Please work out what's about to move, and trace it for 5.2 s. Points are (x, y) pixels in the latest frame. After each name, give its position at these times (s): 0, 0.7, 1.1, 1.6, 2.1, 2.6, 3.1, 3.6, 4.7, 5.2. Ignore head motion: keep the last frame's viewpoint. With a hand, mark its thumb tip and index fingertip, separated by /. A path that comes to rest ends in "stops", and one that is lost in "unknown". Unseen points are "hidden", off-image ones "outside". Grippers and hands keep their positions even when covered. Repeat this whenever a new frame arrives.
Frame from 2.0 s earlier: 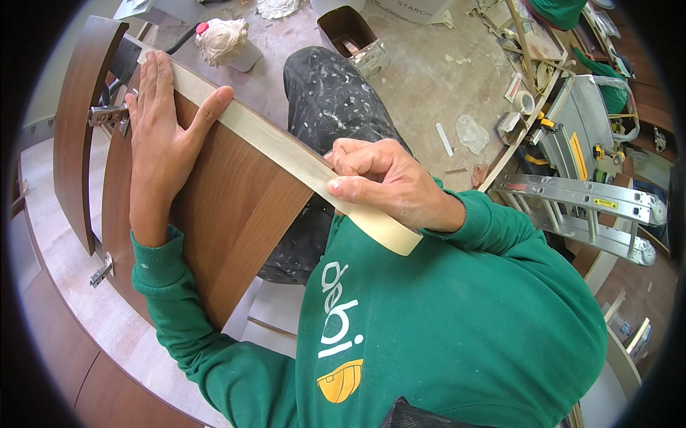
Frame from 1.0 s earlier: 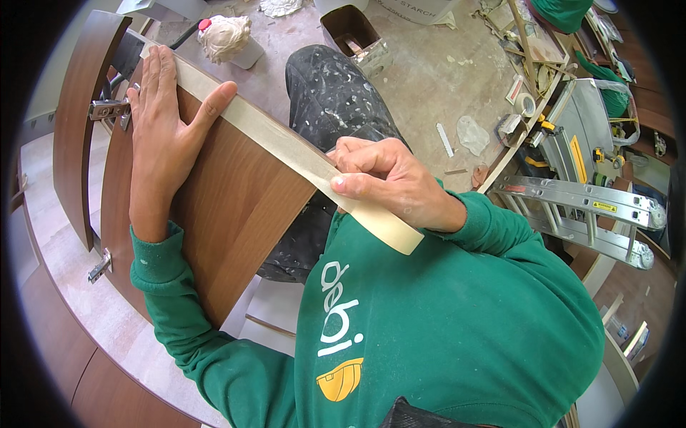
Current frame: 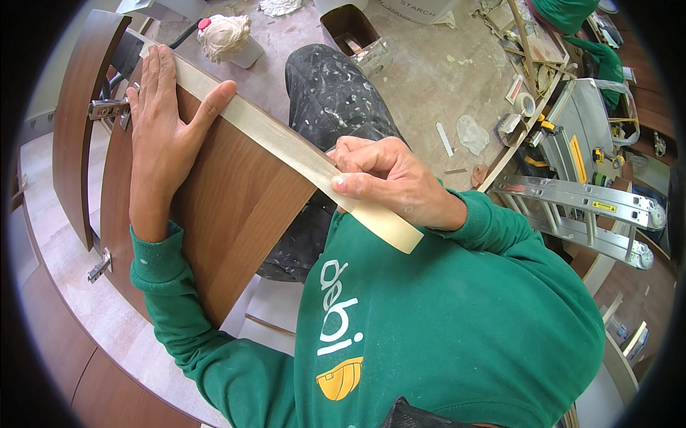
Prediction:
roll of masking tape: (387, 227) (386, 225) (387, 226) (386, 224) (352, 192) (365, 208) (344, 182) (344, 182) (344, 182) hidden
flat metal scraper blade: hidden hidden hidden hidden hidden hidden (363, 162) (365, 149) (192, 37) (170, 55)
right hand: (337, 188)/(340, 208) (334, 189)/(340, 205) (336, 188)/(342, 207) (336, 186)/(342, 204) (331, 183)/(328, 172) (339, 197)/(334, 187) (352, 153)/(346, 118) (372, 154)/(374, 119) (238, 20)/(192, 22) (202, 49)/(171, 45)

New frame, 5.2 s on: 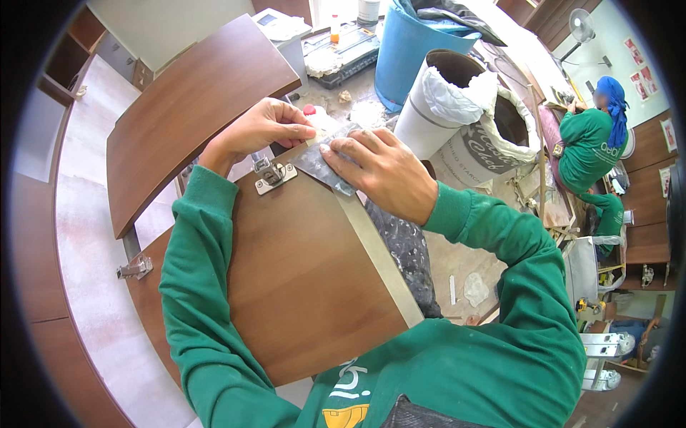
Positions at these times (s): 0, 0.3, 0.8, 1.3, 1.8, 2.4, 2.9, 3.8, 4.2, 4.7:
left hand: (311, 132)/(310, 136) (311, 133)/(310, 138) (314, 135)/(312, 141) (313, 135)/(309, 142) (313, 135)/(309, 141) (314, 137)/(313, 138) (313, 141)/(313, 140) (308, 142)/(311, 136) (311, 142)/(309, 142) (310, 139)/(314, 111)
right hand: (353, 173)/(332, 150) (349, 183)/(332, 154) (350, 187)/(334, 156) (348, 188)/(332, 159) (347, 187)/(334, 161) stops

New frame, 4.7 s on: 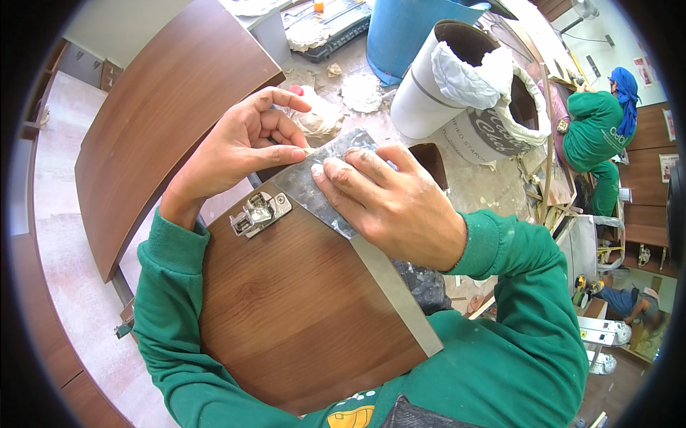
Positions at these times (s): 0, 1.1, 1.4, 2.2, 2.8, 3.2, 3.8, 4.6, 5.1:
flat metal scraper blade: (327, 182) (328, 180) (327, 180) (330, 176) (490, 231) (504, 257) (488, 246) (498, 250) (494, 242)
left hand: (306, 154)/(308, 111) (301, 161)/(311, 104) (301, 161)/(310, 100) (291, 155)/(300, 108) (296, 153)/(296, 114) (289, 132)/(285, 106) outside (312, 365)/(308, 362) (330, 384)/(324, 386)
right hand: (353, 207)/(340, 185) (356, 207)/(339, 174) (356, 208)/(330, 174) (361, 205)/(331, 174) (500, 250)/(499, 231) (512, 274)/(514, 259) (502, 266)/(500, 252) (499, 265)/(493, 248) (500, 255)/(498, 246)

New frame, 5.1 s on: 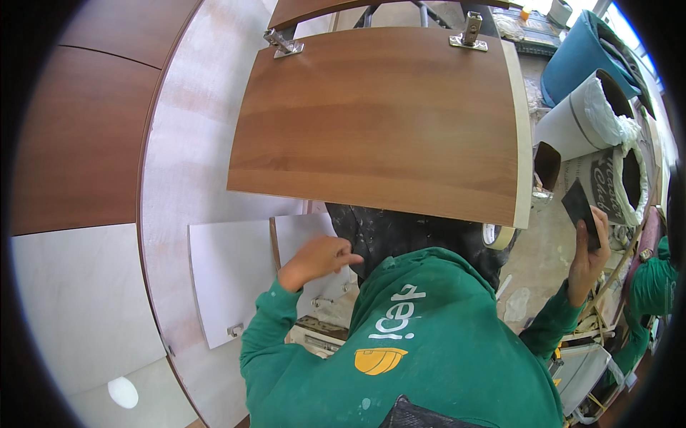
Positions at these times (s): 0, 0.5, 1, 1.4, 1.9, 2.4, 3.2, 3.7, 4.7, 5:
roll of masking tape: (498, 235) (498, 235) (498, 235) (500, 259) (499, 267) (502, 249) (507, 218) (507, 219) (499, 231) (499, 234)
flat metal scraper blade: (580, 213) (538, 196) (505, 168) (511, 176) (508, 183) (513, 188) (514, 169) (521, 166) (521, 166) (510, 166)
brown wooden cabinet door with hinges: (381, 123) (381, 123) (381, 123) (381, 123) (381, 123) (381, 123) (381, 123) (389, 111) (439, 91) (439, 91)
left hand: (352, 262)/(343, 262) (525, 267)/(535, 105) (507, 164)/(510, 128) (510, 180)/(533, 131) (519, 195)/(526, 143) (519, 191)/(535, 148) (524, 176)/(542, 127) (329, 191)/(375, 132) (495, 182)/(520, 131) (524, 175)/(536, 162)
right hand: (581, 223)/(583, 213) (533, 194)/(537, 135) (526, 230)/(534, 195) (492, 236)/(496, 232) (494, 235)/(489, 234) (494, 232)/(489, 236) (505, 202)/(502, 201) (505, 202)/(504, 208) (498, 197)/(492, 198) (498, 196)/(491, 204)

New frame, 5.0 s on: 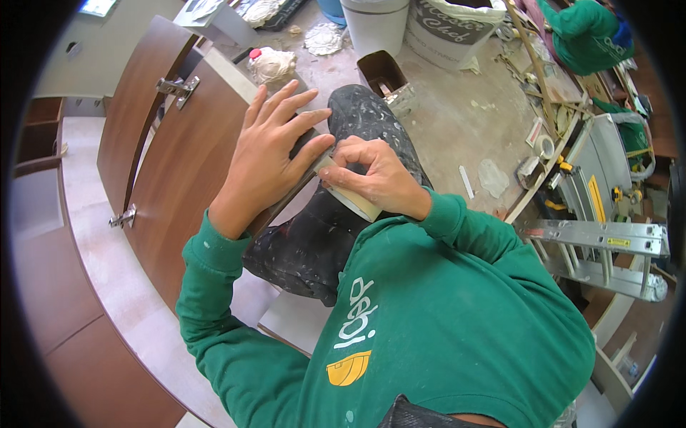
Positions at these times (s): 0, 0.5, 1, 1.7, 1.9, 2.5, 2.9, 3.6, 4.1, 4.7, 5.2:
flat metal scraper blade: (305, 148) (303, 149) (280, 156) (275, 163) (273, 159) (268, 208) (263, 147) (291, 149) (300, 150) stops
left hand: (324, 138)/(326, 112) (323, 132)/(311, 116) (293, 130)/(279, 105) (295, 171)/(245, 136) (292, 167)/(252, 117) (278, 223)/(231, 163) (263, 125)/(238, 127) (303, 121)/(272, 86) (319, 135)/(294, 90) (326, 143)/(305, 86) (325, 146)/(304, 84)

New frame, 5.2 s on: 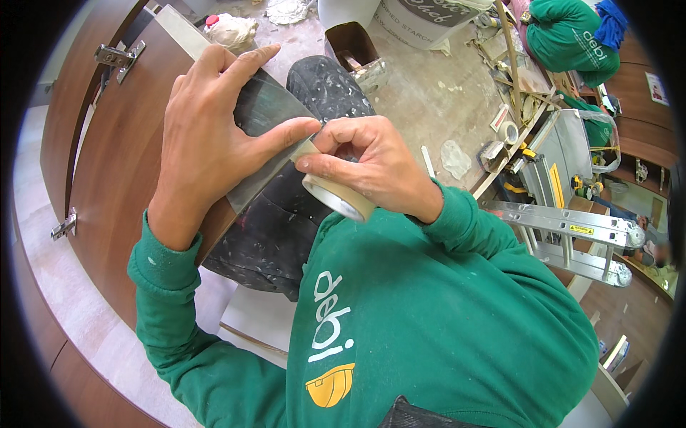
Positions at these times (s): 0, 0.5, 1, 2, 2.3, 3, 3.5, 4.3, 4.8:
roll of masking tape: (339, 197) (343, 207) (345, 208) (342, 208) (342, 206) (350, 213) (343, 211) (336, 214) (314, 267)
right hand: (304, 165)/(314, 171) (300, 164)/(308, 166) (301, 161)/(312, 167) (303, 161)/(313, 168) (302, 161)/(312, 169) (306, 151)/(311, 161) (306, 155)/(314, 161) (307, 166)/(312, 164) (288, 269)/(288, 259)

